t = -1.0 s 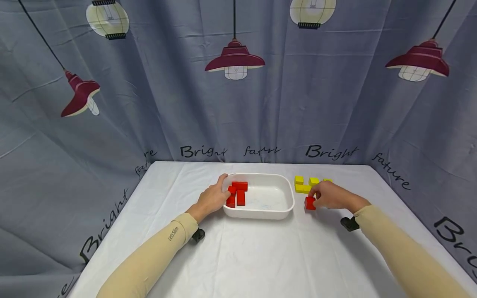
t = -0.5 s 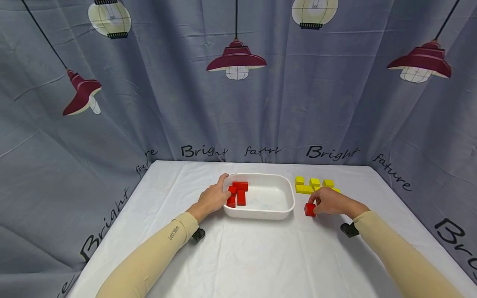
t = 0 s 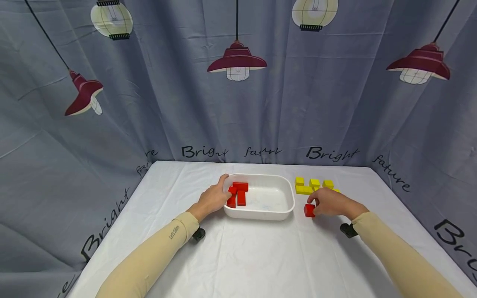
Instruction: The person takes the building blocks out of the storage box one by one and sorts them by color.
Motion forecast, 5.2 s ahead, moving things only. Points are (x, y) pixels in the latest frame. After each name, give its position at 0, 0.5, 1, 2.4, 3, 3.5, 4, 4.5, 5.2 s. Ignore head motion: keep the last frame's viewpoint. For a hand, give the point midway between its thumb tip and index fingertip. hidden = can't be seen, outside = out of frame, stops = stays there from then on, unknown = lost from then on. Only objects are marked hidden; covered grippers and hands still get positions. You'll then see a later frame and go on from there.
right hand: (317, 209) (310, 204) (296, 197) (262, 188) (254, 189) (254, 192) (253, 194) (254, 194) (260, 192)

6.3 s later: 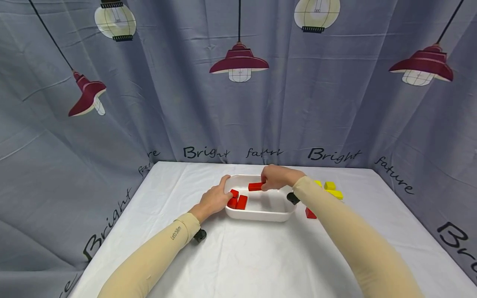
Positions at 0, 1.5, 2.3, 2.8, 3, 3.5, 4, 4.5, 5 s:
long red block: (256, 187) (296, 193) (321, 199) (332, 206) (333, 209) (333, 214) stops
right hand: (269, 189) (310, 197) (332, 203) (343, 210) (345, 213) (345, 217) (343, 217) (342, 213) (331, 202)

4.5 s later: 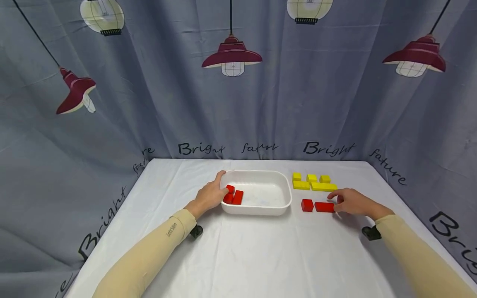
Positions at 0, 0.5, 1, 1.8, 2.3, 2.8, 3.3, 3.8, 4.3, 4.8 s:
right hand: (336, 206) (326, 195) (312, 186) (287, 179) (270, 179) (258, 183) (251, 187) (244, 191) (244, 192) (246, 196)

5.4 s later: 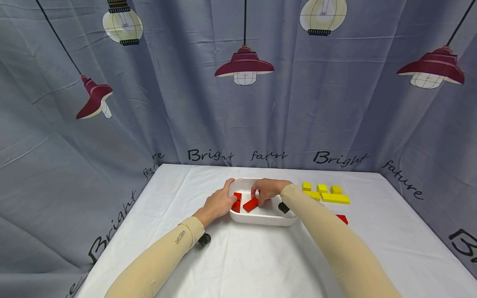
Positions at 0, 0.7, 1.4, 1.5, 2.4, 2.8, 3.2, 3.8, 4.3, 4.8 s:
long red block: (251, 204) (259, 197) (268, 194) (271, 193) (301, 195) (321, 198) (334, 201) (346, 208) (355, 214) (362, 220)
right hand: (262, 203) (271, 197) (280, 193) (283, 193) (313, 196) (331, 200) (344, 203) (355, 210) (365, 217) (373, 222)

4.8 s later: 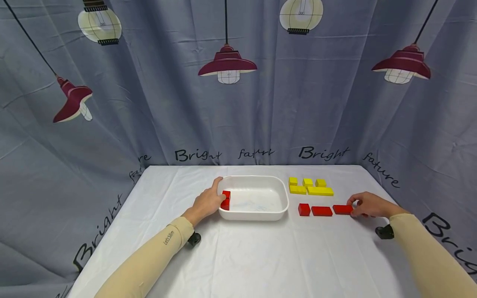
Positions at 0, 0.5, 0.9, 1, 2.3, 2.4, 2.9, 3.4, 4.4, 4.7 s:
right hand: (355, 212) (354, 213) (354, 207) (352, 204) (299, 184) (295, 184) (276, 185) (256, 184) (239, 190) (235, 192)

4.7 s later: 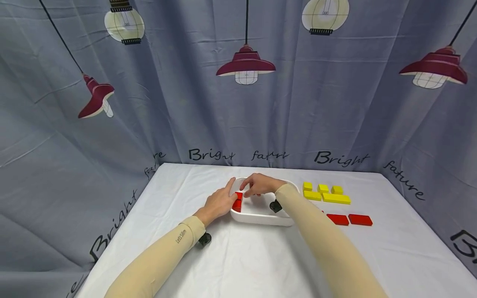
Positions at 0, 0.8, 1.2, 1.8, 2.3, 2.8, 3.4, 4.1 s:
red cube block: (239, 196) (239, 196) (241, 196) (245, 197) (250, 194) (259, 193) (280, 195) (304, 204)
right hand: (248, 194) (245, 197) (248, 196) (252, 198) (257, 195) (266, 195) (288, 198) (311, 206)

